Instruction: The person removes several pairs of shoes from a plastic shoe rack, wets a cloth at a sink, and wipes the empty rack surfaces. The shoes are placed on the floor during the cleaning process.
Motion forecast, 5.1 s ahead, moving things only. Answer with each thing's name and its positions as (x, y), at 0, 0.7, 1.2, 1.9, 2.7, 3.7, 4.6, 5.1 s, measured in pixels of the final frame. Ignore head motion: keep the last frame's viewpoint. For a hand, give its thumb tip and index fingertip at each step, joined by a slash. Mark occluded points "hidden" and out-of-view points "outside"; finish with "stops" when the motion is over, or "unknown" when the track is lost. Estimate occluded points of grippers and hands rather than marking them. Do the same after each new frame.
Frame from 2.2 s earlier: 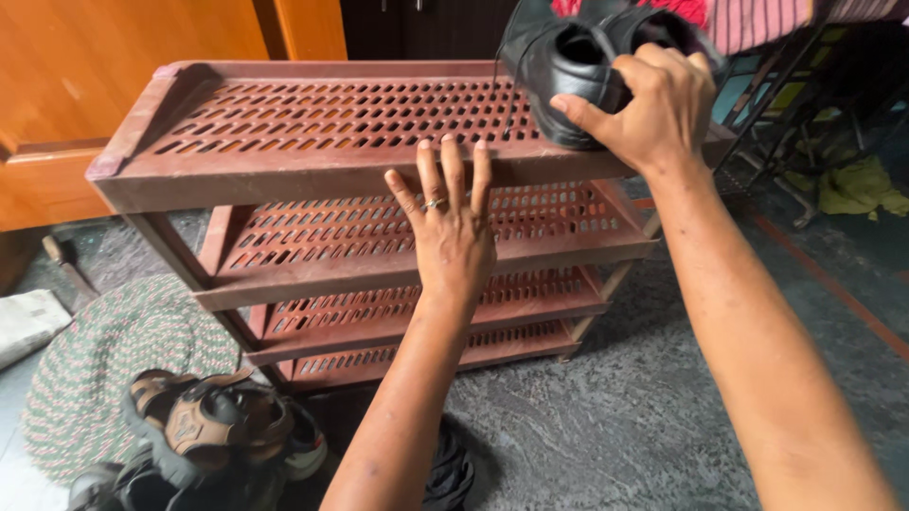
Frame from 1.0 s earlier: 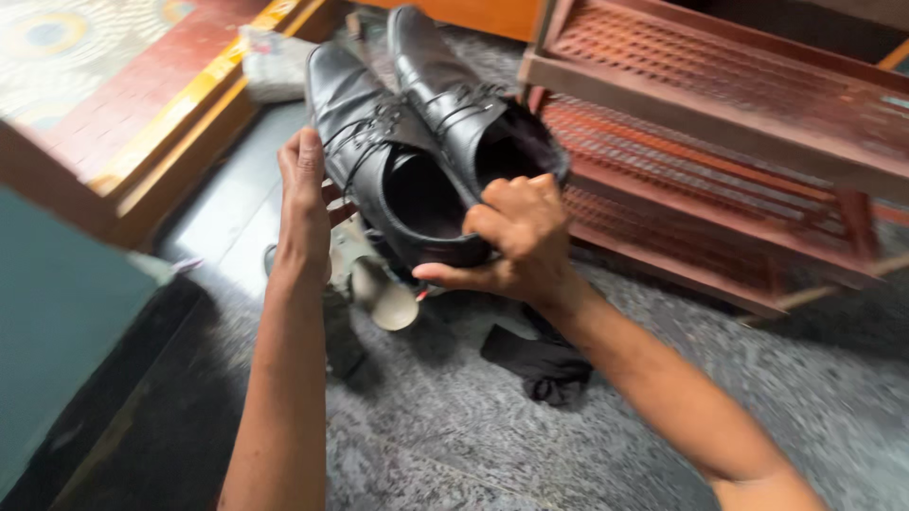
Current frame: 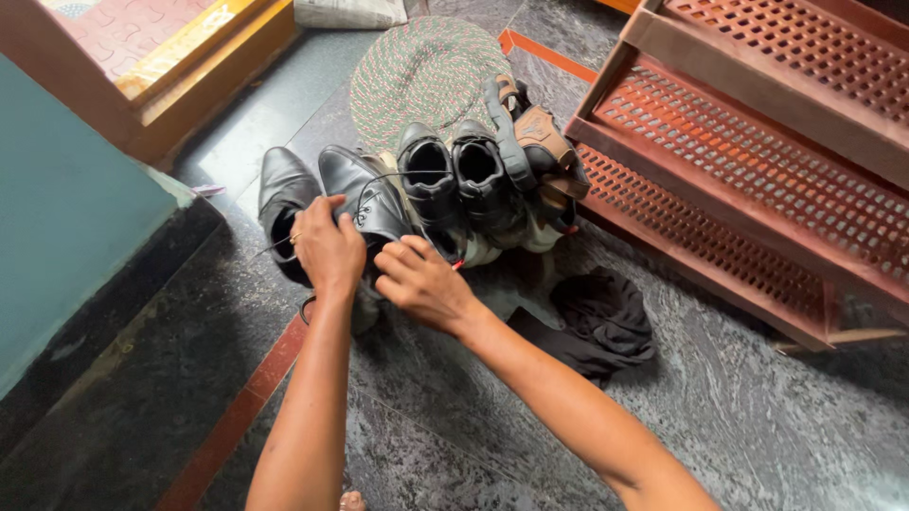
pair of black leather shoes: (334, 206) (361, 216) (361, 216) (361, 216) (361, 216) (361, 216) hidden hidden
black cloth: (594, 326) (576, 340) (569, 347) (694, 300) (686, 267) outside outside outside
reddish-brown plastic shoe rack: (753, 170) (753, 170) (753, 170) (753, 170) (753, 170) outside outside outside
left hand: (349, 218)/(342, 201) (546, 270)/(555, 266) (599, 326)/(584, 269) (746, 345)/(773, 241) (840, 190)/(795, 188) outside outside outside
right hand: (390, 287)/(390, 282) (580, 281)/(581, 270) (630, 325)/(615, 310) (771, 289)/(783, 267) (860, 254)/(865, 240) outside outside outside

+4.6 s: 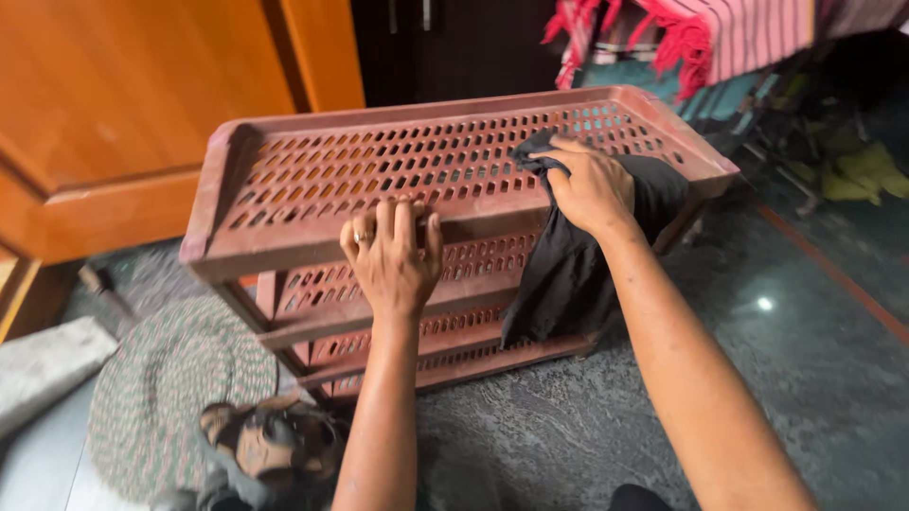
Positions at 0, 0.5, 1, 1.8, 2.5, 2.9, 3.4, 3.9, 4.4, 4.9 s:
black cloth: (582, 255) (512, 238) (623, 236) (534, 246) (516, 233) (539, 224) (536, 227) (597, 220) (472, 238) (526, 229)
reddish-brown plastic shoe rack: (447, 234) (430, 234) (433, 231) (435, 225) (441, 227) (441, 226) (442, 226) (432, 227) (457, 218) (449, 215)
left hand: (432, 212)/(414, 211) (420, 217)/(417, 216) (426, 215)/(424, 209) (343, 160)/(314, 150) (373, 167)/(345, 170) (371, 166)/(342, 171) (373, 171)/(345, 171) (380, 164)/(348, 172) (375, 164)/(342, 163) (373, 162)/(340, 172)
right hand: (551, 168)/(540, 139) (427, 199)/(418, 182) (621, 161)/(624, 149) (517, 198)/(496, 172) (448, 144)/(428, 131) (464, 97)/(453, 84) (494, 137)/(483, 124) (552, 125)/(554, 118) (331, 156)/(318, 125) (509, 126)/(516, 118)

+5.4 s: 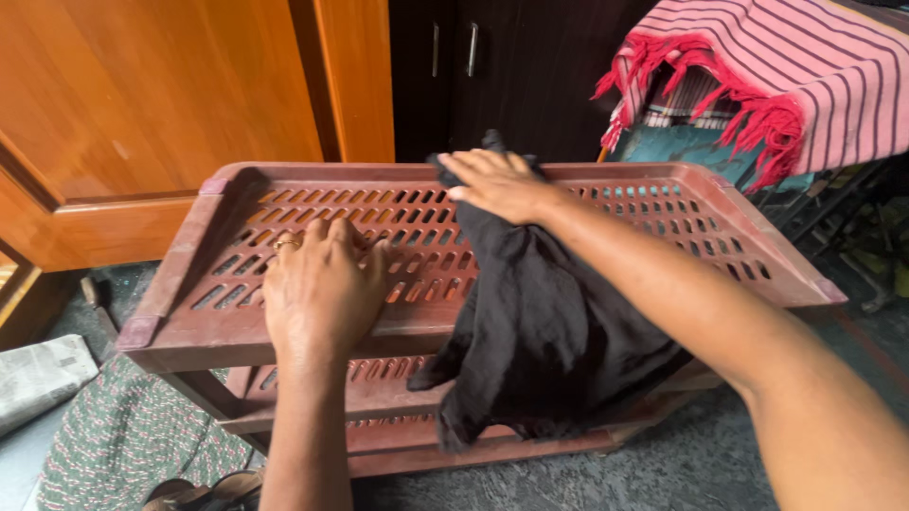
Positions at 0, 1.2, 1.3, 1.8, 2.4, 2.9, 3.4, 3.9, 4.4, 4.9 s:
black cloth: (547, 315) (590, 318) (601, 304) (627, 312) (689, 302) (677, 329) (687, 351) (666, 346) (681, 313) (623, 347)
reddish-brown plastic shoe rack: (469, 305) (454, 309) (447, 310) (494, 310) (463, 303) (483, 314) (506, 309) (492, 318) (478, 320) (478, 320)
left hand: (386, 244)/(350, 250) (369, 248)/(334, 252) (373, 251)/(339, 247) (629, 264)/(558, 247) (640, 266)/(545, 246) (652, 278)/(546, 242) (679, 268)/(580, 207) (663, 258)/(580, 203) (668, 259)/(571, 209) (655, 245)/(578, 195)
right hand: (453, 189)/(445, 153) (591, 192)/(593, 172) (636, 186)/(647, 174) (638, 190)/(664, 178) (762, 157)/(757, 150) (719, 236)/(722, 205) (679, 278)/(682, 256) (725, 258)/(710, 233) (659, 201)/(671, 178) (494, 245)/(486, 218)

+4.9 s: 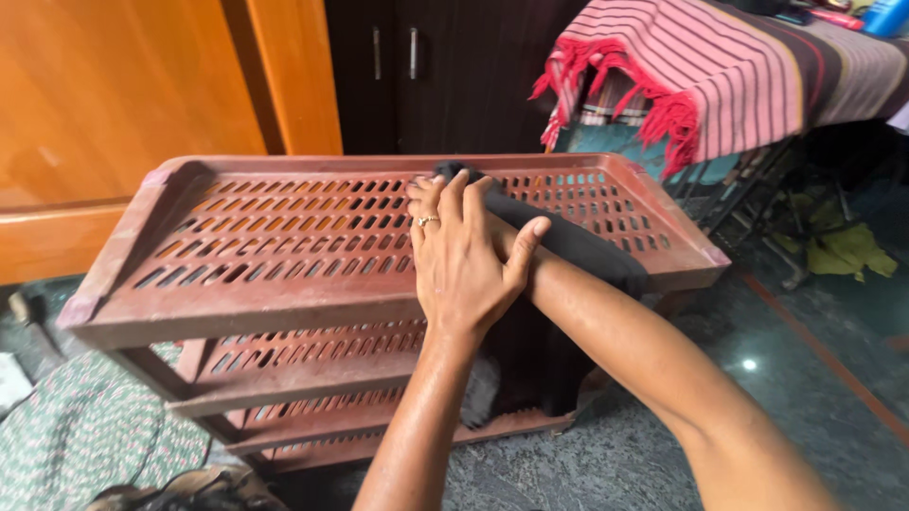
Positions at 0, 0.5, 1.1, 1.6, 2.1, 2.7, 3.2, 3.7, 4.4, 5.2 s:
black cloth: (540, 319) (483, 315) (548, 294) (493, 304) (417, 312) (290, 377) (348, 389) (530, 339) (334, 324) (337, 327)
reddish-brown plastic shoe rack: (391, 291) (391, 299) (417, 304) (383, 303) (361, 305) (388, 316) (418, 309) (403, 305) (442, 298) (430, 293)
left hand: (543, 219)/(480, 178) (99, 246)/(64, 253) (222, 256)/(175, 222) (212, 257)/(181, 240) (163, 241)/(152, 224) (148, 245)/(110, 218) (196, 286)/(183, 236) (199, 284)/(190, 242) (196, 254)/(219, 242) (202, 259)/(226, 236)
right hand: (420, 231)/(414, 207) (383, 218)/(383, 190) (467, 185)/(511, 150) (369, 213)/(386, 213) (234, 215)/(242, 204) (256, 259)/(252, 267) (354, 329)/(367, 287) (538, 255)/(541, 238) (210, 193)/(219, 171) (202, 180)/(197, 163)

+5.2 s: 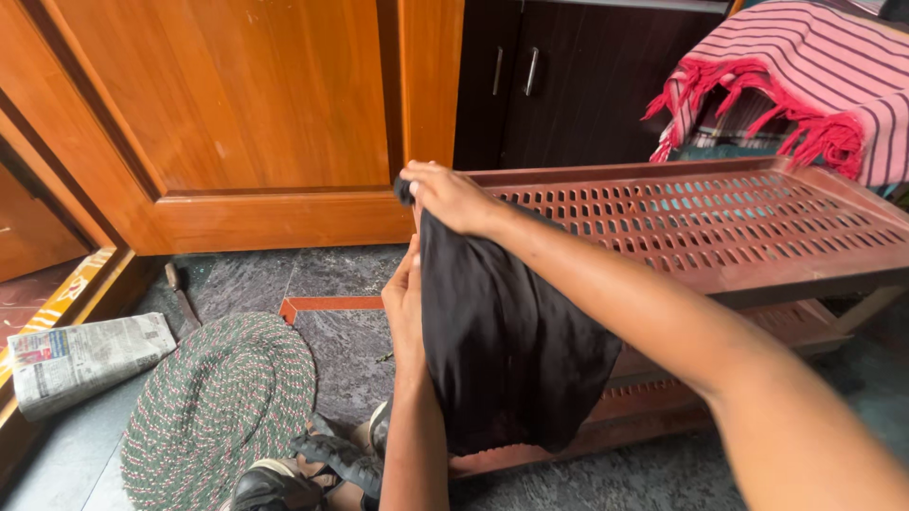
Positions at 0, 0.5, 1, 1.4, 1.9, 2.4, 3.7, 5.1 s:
black cloth: (508, 326) (516, 328) (536, 326) (572, 324) (637, 315) (591, 324) (599, 322) (599, 321)
reddish-brown plastic shoe rack: (639, 298) (655, 300) (680, 298) (665, 287) (660, 272) (653, 285) (662, 276) (676, 285)
left hand: (419, 251)/(429, 234) (413, 256)/(411, 244) (475, 246)/(471, 189) (485, 249)/(454, 221) (487, 247)/(459, 222) (480, 250)/(458, 225) (518, 247)/(478, 233) (507, 252)/(480, 240)
right hand: (414, 184)/(404, 169) (526, 220)/(499, 190) (439, 191)/(446, 172) (548, 198)/(537, 164) (612, 203)/(626, 167) (454, 212)/(426, 191) (456, 200)/(433, 198) (517, 216)/(502, 190)

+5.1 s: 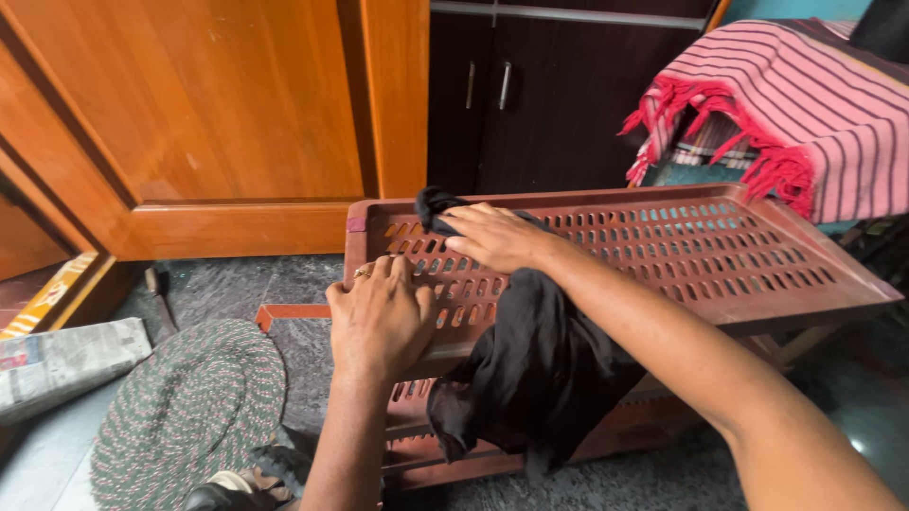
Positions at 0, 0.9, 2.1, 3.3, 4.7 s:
black cloth: (533, 348) (555, 351) (641, 406) (714, 386) (820, 346)
reddish-brown plastic shoe rack: (589, 319) (567, 330) (556, 326) (562, 327) (563, 289)
left hand: (423, 286)/(400, 272) (421, 250)/(391, 276) (430, 275)/(412, 272) (558, 365)/(596, 280) (634, 257)/(588, 235)
right hand: (451, 242)/(440, 214) (467, 293)/(470, 288) (717, 292)/(705, 283) (651, 301)/(651, 252) (751, 222)/(748, 196)

